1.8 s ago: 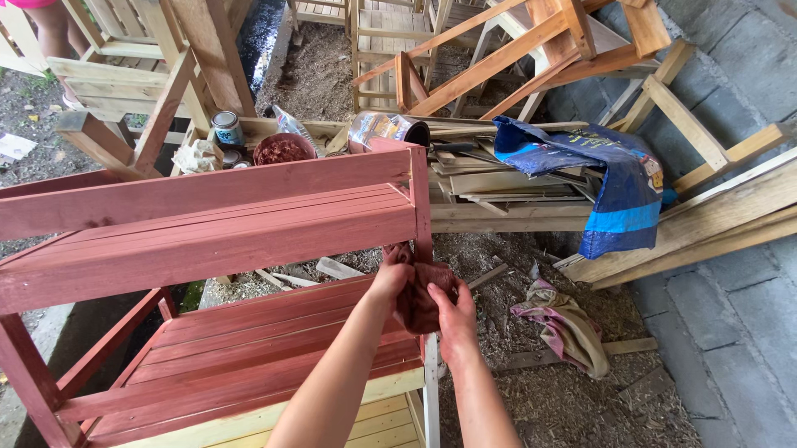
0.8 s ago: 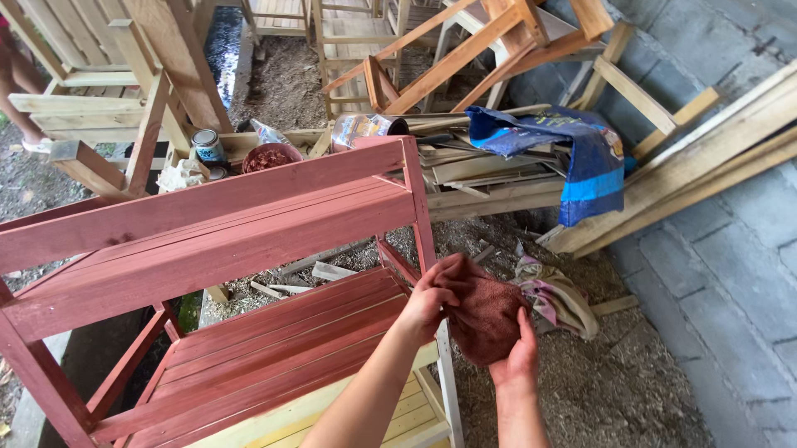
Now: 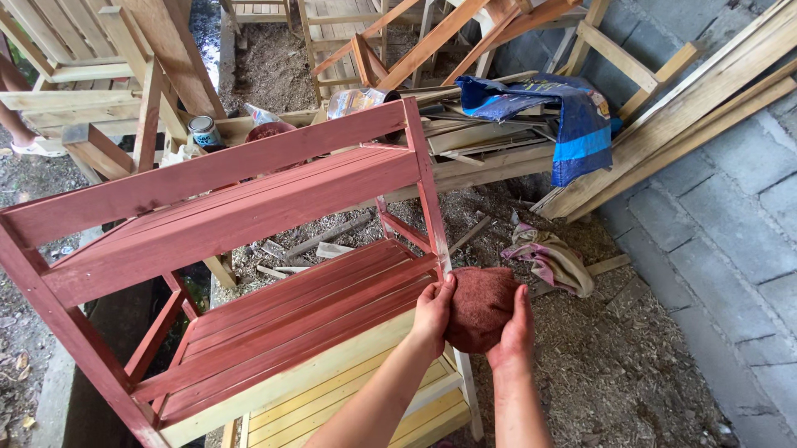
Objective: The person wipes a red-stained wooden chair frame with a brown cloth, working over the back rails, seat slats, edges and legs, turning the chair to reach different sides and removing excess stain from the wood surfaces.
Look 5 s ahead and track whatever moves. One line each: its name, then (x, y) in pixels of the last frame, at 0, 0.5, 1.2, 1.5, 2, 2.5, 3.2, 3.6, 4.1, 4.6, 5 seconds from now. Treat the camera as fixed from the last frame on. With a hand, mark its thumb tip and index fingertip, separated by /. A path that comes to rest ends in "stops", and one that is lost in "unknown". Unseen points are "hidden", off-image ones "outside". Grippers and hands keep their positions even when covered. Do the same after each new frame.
brown staining cloth: (479, 307) (501, 310) (434, 317) (420, 325) (400, 327) (283, 390) (226, 397) (200, 413) (192, 356) (191, 384) (195, 379)
left hand: (450, 275)/(456, 283) (468, 279)/(478, 284) (402, 296)/(401, 297) (384, 308)/(383, 307) (394, 308)/(376, 305) (276, 361)/(269, 350) (194, 353)/(174, 358) (123, 358)/(107, 366) (153, 382)/(215, 346) (191, 381)/(164, 376) (190, 368)/(165, 366)
right hand: (529, 286)/(504, 276) (545, 295)/(514, 286) (457, 285)/(414, 296) (436, 289)/(403, 294) (416, 313)/(415, 305) (291, 362)/(278, 345) (212, 362)/(219, 350) (217, 389)/(216, 387) (164, 299)/(151, 288) (180, 338)/(179, 320) (183, 328)/(181, 305)

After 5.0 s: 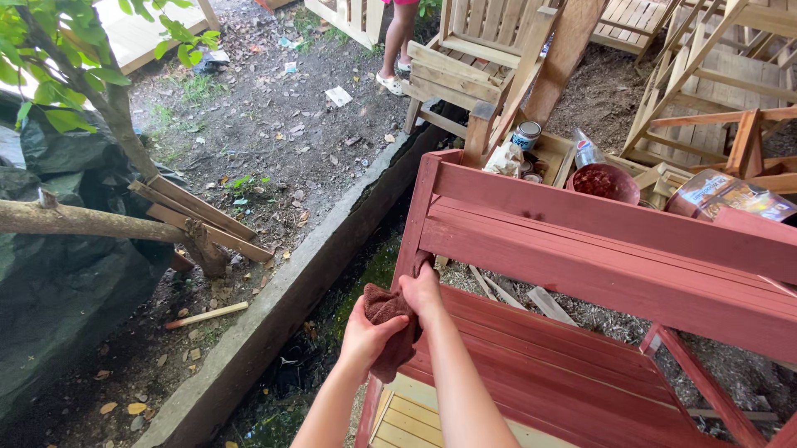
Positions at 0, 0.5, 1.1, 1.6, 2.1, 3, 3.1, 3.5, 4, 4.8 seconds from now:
brown staining cloth: (392, 324) (386, 326) (418, 351) outside outside (710, 371) (738, 325) (696, 366) outside outside
left hand: (405, 321)/(387, 301) (397, 323)/(382, 303) (418, 342)/(413, 327) (540, 406)/(534, 407) outside (612, 407)/(601, 371) (592, 402)/(583, 371) (568, 432)/(560, 405) outside outside
right hand: (404, 276)/(411, 256) (399, 280)/(409, 257) (443, 325)/(446, 316) outside/(649, 443) outside (696, 364)/(747, 354) (692, 332)/(739, 329) (669, 377)/(687, 377) outside outside

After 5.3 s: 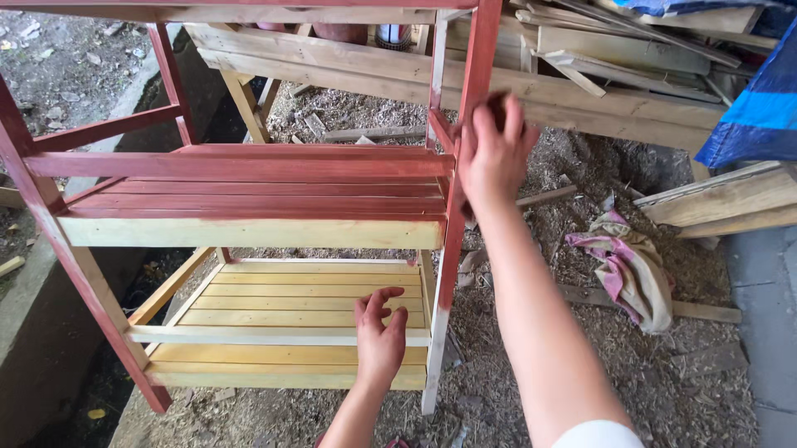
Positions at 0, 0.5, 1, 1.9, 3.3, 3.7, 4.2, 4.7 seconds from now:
brown staining cloth: (486, 131) (450, 295) (458, 314) (444, 390) (450, 360) (437, 429) outside (417, 433)
left hand: (402, 313)/(399, 294) (393, 330)/(392, 313) (381, 343)/(382, 324) (370, 374)/(373, 350) (391, 394)/(392, 369) (387, 410)/(390, 387) (394, 412)/(403, 426) (381, 387)/(389, 383)
right hand: (468, 136)/(475, 123) (435, 308)/(440, 311) (444, 301)/(457, 291) (434, 406)/(440, 397) (442, 359)/(457, 361) (426, 435)/(438, 421) outside/(411, 444) outside/(434, 421)

